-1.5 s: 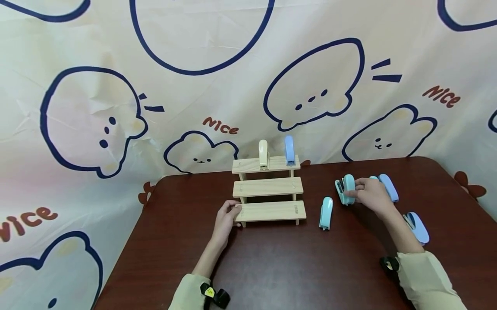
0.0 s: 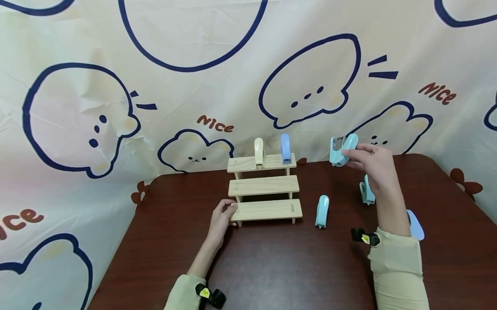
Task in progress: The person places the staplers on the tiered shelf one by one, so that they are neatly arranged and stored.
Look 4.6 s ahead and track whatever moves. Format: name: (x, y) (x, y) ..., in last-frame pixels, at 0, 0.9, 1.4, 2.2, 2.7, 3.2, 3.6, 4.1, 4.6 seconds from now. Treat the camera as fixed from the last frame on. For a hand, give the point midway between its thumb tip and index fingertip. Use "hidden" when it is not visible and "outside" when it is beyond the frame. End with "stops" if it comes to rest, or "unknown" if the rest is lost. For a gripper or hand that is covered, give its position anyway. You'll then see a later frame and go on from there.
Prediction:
light turquoise stapler: (342, 152) (335, 139) (312, 126) (292, 119) (282, 120) (273, 124) (262, 129) (251, 137) (241, 142)
right hand: (341, 147) (335, 136) (310, 121) (290, 116) (280, 118) (269, 122) (258, 129) (246, 136) (236, 143)

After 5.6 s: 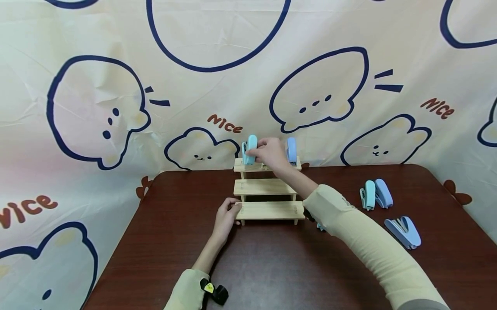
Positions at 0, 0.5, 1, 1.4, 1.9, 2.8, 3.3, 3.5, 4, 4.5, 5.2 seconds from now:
right hand: (244, 151) (244, 153) (242, 158) (240, 158) (239, 157) (236, 154) (293, 165) (323, 168) (364, 170) (381, 176) (385, 180)

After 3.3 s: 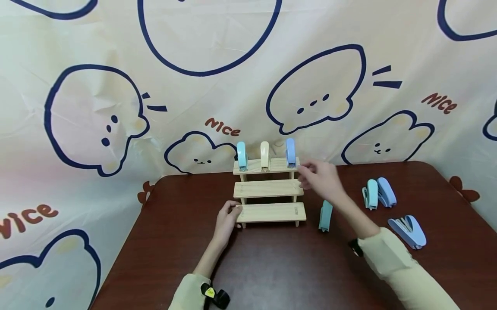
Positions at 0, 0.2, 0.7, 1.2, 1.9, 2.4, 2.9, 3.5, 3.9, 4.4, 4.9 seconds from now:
periwinkle blue stapler: (386, 192) (386, 192) (386, 192) (386, 192) (386, 190) (384, 191) (371, 194) (364, 194) (372, 184) (377, 171) (375, 166)
mint green stapler: (371, 194) (371, 194) (371, 194) (371, 194) (371, 194) (372, 191) (359, 192) (350, 194) stops
right hand: (292, 166) (322, 168) (365, 169) (382, 175) (387, 179) (379, 188) (365, 193) (358, 193) (370, 183) (373, 169) (371, 162)

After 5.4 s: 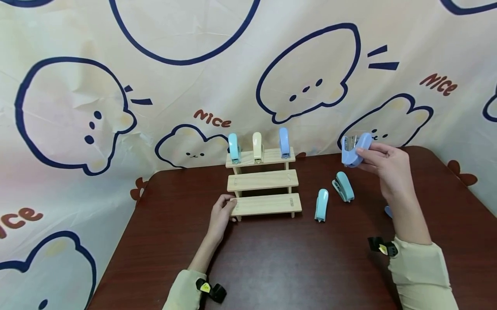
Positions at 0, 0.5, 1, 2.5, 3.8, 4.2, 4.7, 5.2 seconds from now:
periwinkle blue stapler: (356, 152) (337, 148) (314, 159) (298, 172) stops
right hand: (354, 146) (336, 142) (312, 153) (293, 169) (294, 164) (324, 162) (344, 165) (341, 170)

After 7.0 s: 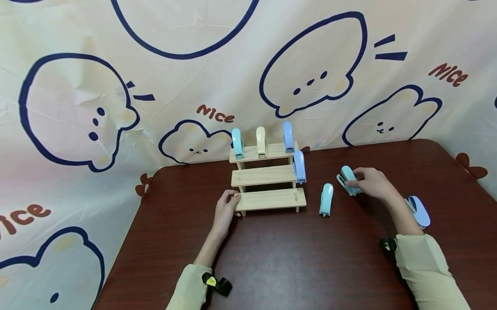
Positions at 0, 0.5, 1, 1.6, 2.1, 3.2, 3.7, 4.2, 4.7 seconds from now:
mint green stapler: (349, 181) (350, 181) (350, 180) (349, 180) (348, 180) (351, 176) (352, 171) (354, 162) (354, 153)
right hand: (344, 178) (346, 178) (346, 179) (344, 177) (343, 176) (350, 171) (354, 161) (355, 153) (357, 150)

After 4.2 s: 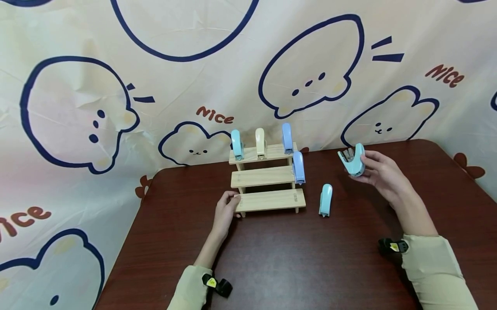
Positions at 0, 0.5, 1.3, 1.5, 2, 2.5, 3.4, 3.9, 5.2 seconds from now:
mint green stapler: (353, 162) (353, 153) (347, 153) (342, 151) (331, 146) (317, 147) (290, 155) (275, 164) (271, 169)
right hand: (354, 154) (356, 151) (345, 150) (341, 148) (328, 143) (316, 143) (289, 152) (273, 161) (264, 167)

